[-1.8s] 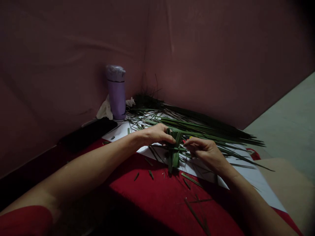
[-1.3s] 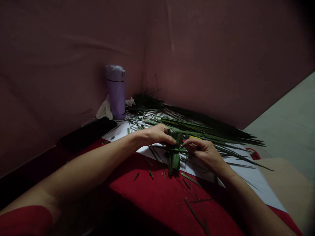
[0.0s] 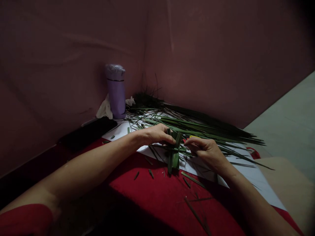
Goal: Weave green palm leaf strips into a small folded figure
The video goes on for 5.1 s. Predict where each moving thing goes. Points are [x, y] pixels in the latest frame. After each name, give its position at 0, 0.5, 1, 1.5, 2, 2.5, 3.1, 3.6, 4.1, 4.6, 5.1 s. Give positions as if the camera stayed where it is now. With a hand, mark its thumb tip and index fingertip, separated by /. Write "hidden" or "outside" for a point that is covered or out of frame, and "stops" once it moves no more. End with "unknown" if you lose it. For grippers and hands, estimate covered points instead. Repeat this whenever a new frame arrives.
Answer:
right hand: [189, 146]/[184, 146] [189, 147]/[185, 147] [189, 147]/[185, 147] [186, 146]/[184, 147] [181, 144]/[182, 145] [183, 142]/[186, 146] [183, 143]/[185, 146] [184, 146]/[185, 146] [185, 145]/[185, 146] stops

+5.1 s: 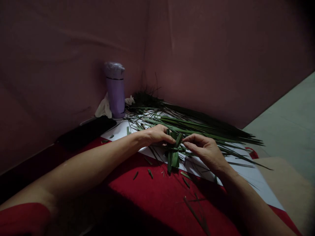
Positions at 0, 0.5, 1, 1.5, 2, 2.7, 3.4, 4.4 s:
left hand: [177, 143]/[177, 142] [177, 143]/[176, 142] [177, 145]/[174, 144] [178, 144]/[176, 143] [179, 147]/[175, 147] [177, 146]/[173, 147] [176, 146]/[172, 147] [175, 146]/[175, 147]
right hand: [185, 143]/[183, 144] [184, 144]/[183, 145] [182, 145]/[182, 145] [183, 146]/[184, 146] [182, 147]/[185, 146] [182, 145]/[187, 150] [182, 148]/[186, 153] [180, 146]/[184, 151]

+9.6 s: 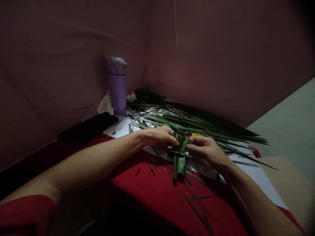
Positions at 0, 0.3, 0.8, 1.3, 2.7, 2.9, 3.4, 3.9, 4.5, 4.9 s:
woven green palm leaf figure: [181, 155] [182, 155] [182, 156] [182, 157] [181, 149] [180, 149] [181, 148] [182, 147] [185, 148] [187, 148]
left hand: [179, 146]/[179, 147] [180, 146]/[180, 147] [180, 147]/[178, 149] [179, 148]/[178, 149] [181, 142]/[179, 143] [180, 143]/[174, 143] [181, 138]/[176, 140] [178, 136]/[177, 141] [182, 136]/[181, 139] [184, 136]/[183, 141]
right hand: [186, 146]/[188, 148] [185, 146]/[189, 149] [185, 147]/[190, 151] [184, 147]/[189, 149] [187, 143]/[195, 151] [186, 142]/[187, 144] [187, 138]/[188, 143] [187, 137]/[191, 142] [189, 136]/[188, 140] [192, 137]/[191, 139]

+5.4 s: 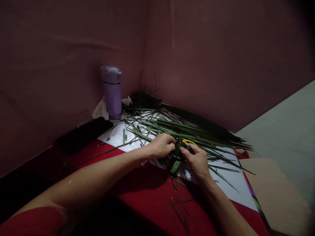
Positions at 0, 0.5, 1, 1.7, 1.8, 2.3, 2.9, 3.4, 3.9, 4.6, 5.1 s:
left hand: [172, 146]/[174, 151] [176, 147]/[175, 149] [174, 145]/[172, 147] [173, 146]/[178, 136] [173, 146]/[180, 134] [176, 149]/[177, 147] [176, 147]/[170, 147] [176, 148]/[171, 148] [175, 147]/[175, 141] [177, 149]/[175, 146] [177, 149]/[173, 147]

